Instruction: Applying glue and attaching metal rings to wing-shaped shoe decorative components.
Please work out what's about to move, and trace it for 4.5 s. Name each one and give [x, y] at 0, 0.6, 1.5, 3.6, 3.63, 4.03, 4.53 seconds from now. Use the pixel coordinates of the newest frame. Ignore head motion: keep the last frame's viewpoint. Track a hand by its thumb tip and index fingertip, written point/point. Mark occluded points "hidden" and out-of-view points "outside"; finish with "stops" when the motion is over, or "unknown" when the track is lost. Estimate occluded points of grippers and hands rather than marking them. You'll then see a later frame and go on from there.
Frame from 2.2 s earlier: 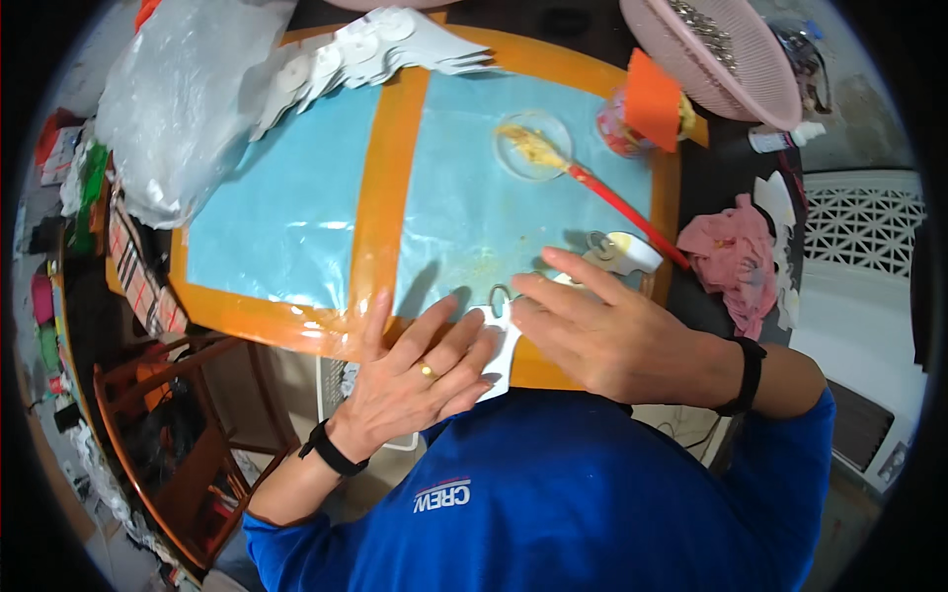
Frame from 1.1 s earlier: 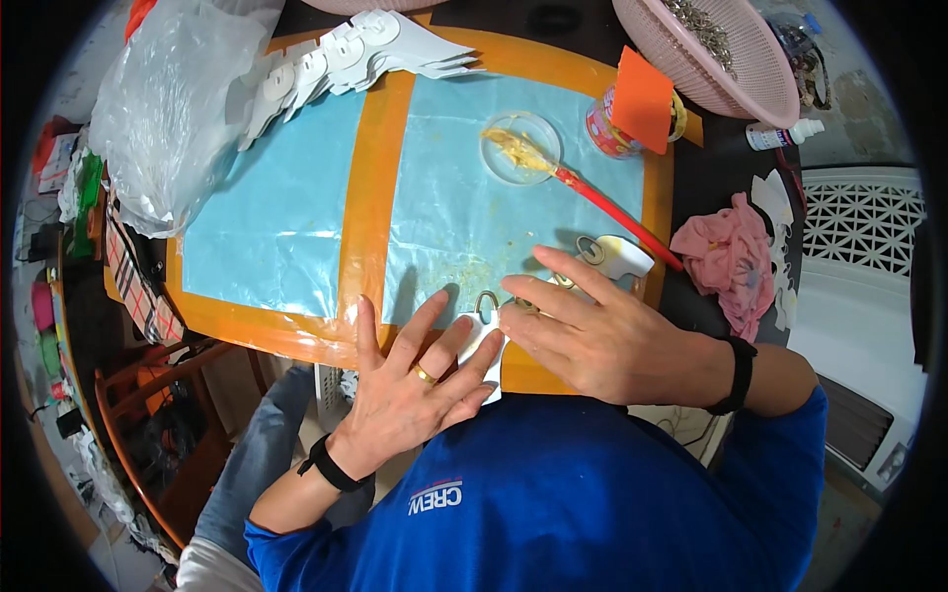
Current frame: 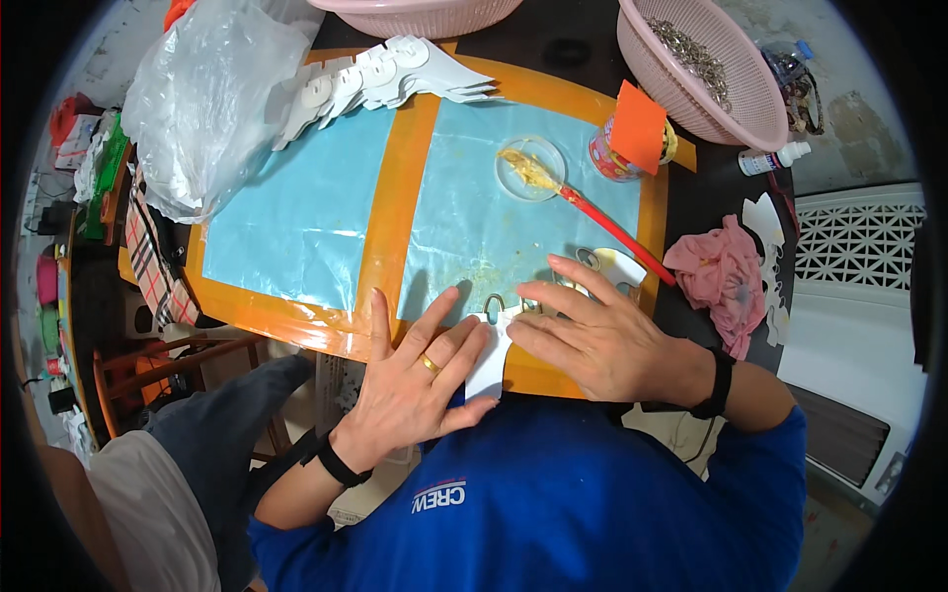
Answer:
white wing-shaped piece with metal rings: [507, 321] [505, 319] [500, 325] [539, 304] [538, 303] [543, 299] [537, 303]
left hand: [493, 397]/[486, 333] [491, 376]/[475, 340] [477, 367]/[474, 342] [484, 333]/[514, 270] [482, 332]/[511, 269] [480, 332]/[505, 266] [441, 328]/[435, 266]
right hand: [547, 359]/[519, 330] [540, 364]/[522, 336] [536, 360]/[520, 332] [538, 380]/[522, 352] [537, 380]/[522, 351] [551, 379]/[539, 357] [536, 381]/[524, 360]

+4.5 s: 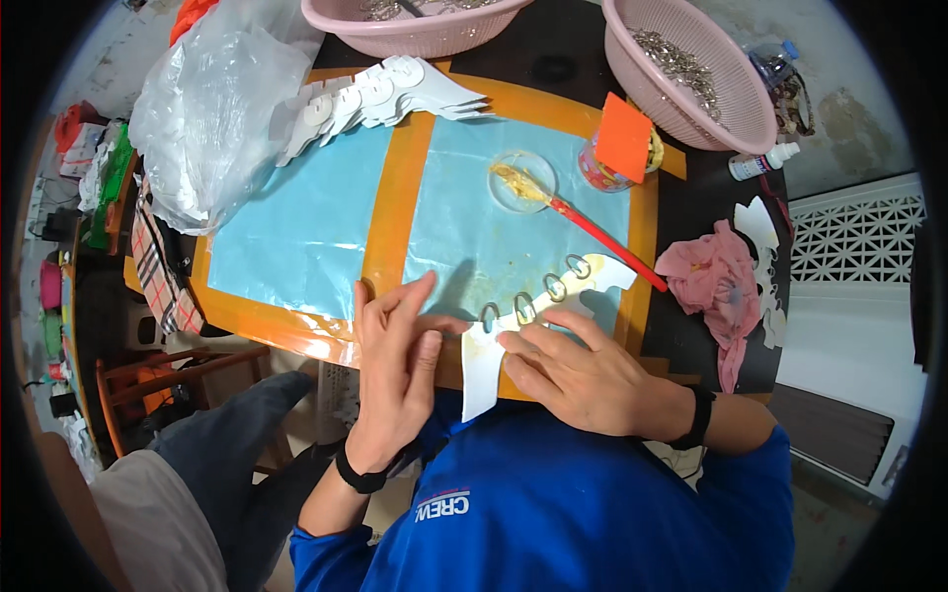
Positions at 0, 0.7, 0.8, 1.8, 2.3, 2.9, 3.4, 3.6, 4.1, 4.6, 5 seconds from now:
white wing-shaped piece with metal rings: [533, 311] [527, 308] [528, 310] [553, 302] stops
pink cloth rag: [714, 287] [714, 287] [714, 287] [699, 269] [748, 303] [758, 284] [776, 274] [805, 289] [797, 267] [780, 265] [776, 267]
left hand: [439, 335]/[433, 275] [483, 382]/[498, 321] [480, 376]/[500, 318] [532, 351]/[580, 296] [771, 277]/[784, 245] [764, 312]/[786, 208] [787, 249]/[777, 231] [786, 307]/[833, 247] [799, 257]/[797, 228] [760, 271]/[802, 214] [748, 295]/[769, 251]
right hand: [532, 386]/[521, 366] [568, 418]/[560, 398] [571, 408]/[564, 387] [693, 310]/[715, 271] [775, 270]/[755, 244] [773, 261]/[763, 228] [762, 285]/[776, 244] [798, 292]/[789, 236] [768, 295]/[763, 251] [760, 277]/[774, 230] [776, 281]/[773, 236]

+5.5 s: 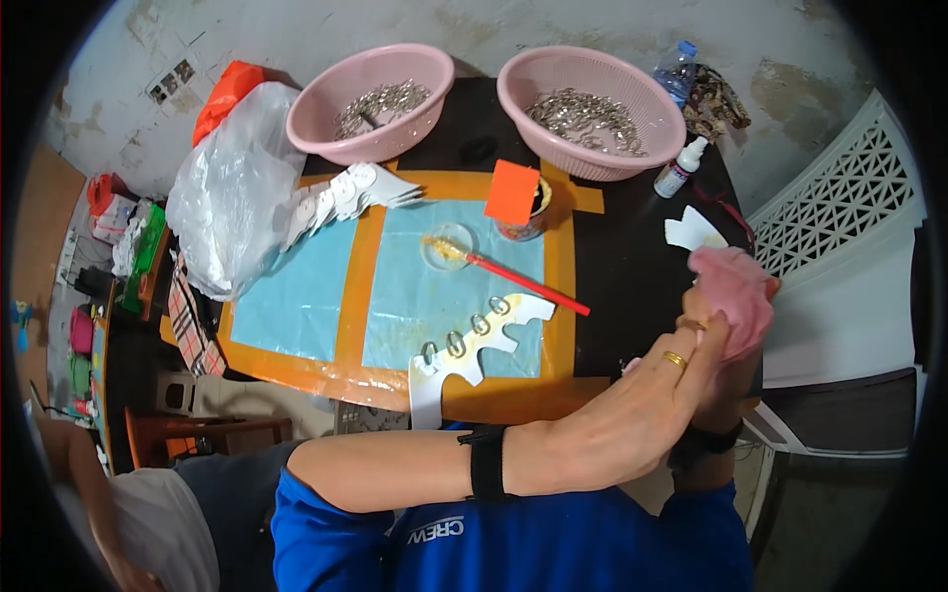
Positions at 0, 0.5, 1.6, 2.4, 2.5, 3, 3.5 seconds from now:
white wing-shaped piece with metal rings: [468, 348] [468, 348] [463, 348] [453, 352] [451, 350] [448, 353] [454, 361]
pink cloth rag: [732, 299] [639, 289] [636, 269] stops
left hand: [657, 412]/[710, 315] [405, 373]/[422, 335] [392, 361]/[389, 345] [428, 354]/[414, 321] [441, 360]/[423, 330] [443, 357]/[426, 316] [443, 371]/[429, 317]
right hand: [758, 291]/[712, 275] [657, 291]/[647, 244] [538, 324]/[528, 312] [436, 334]/[429, 325] [439, 329]/[431, 321] [442, 334]/[435, 329] [448, 340]/[435, 333]

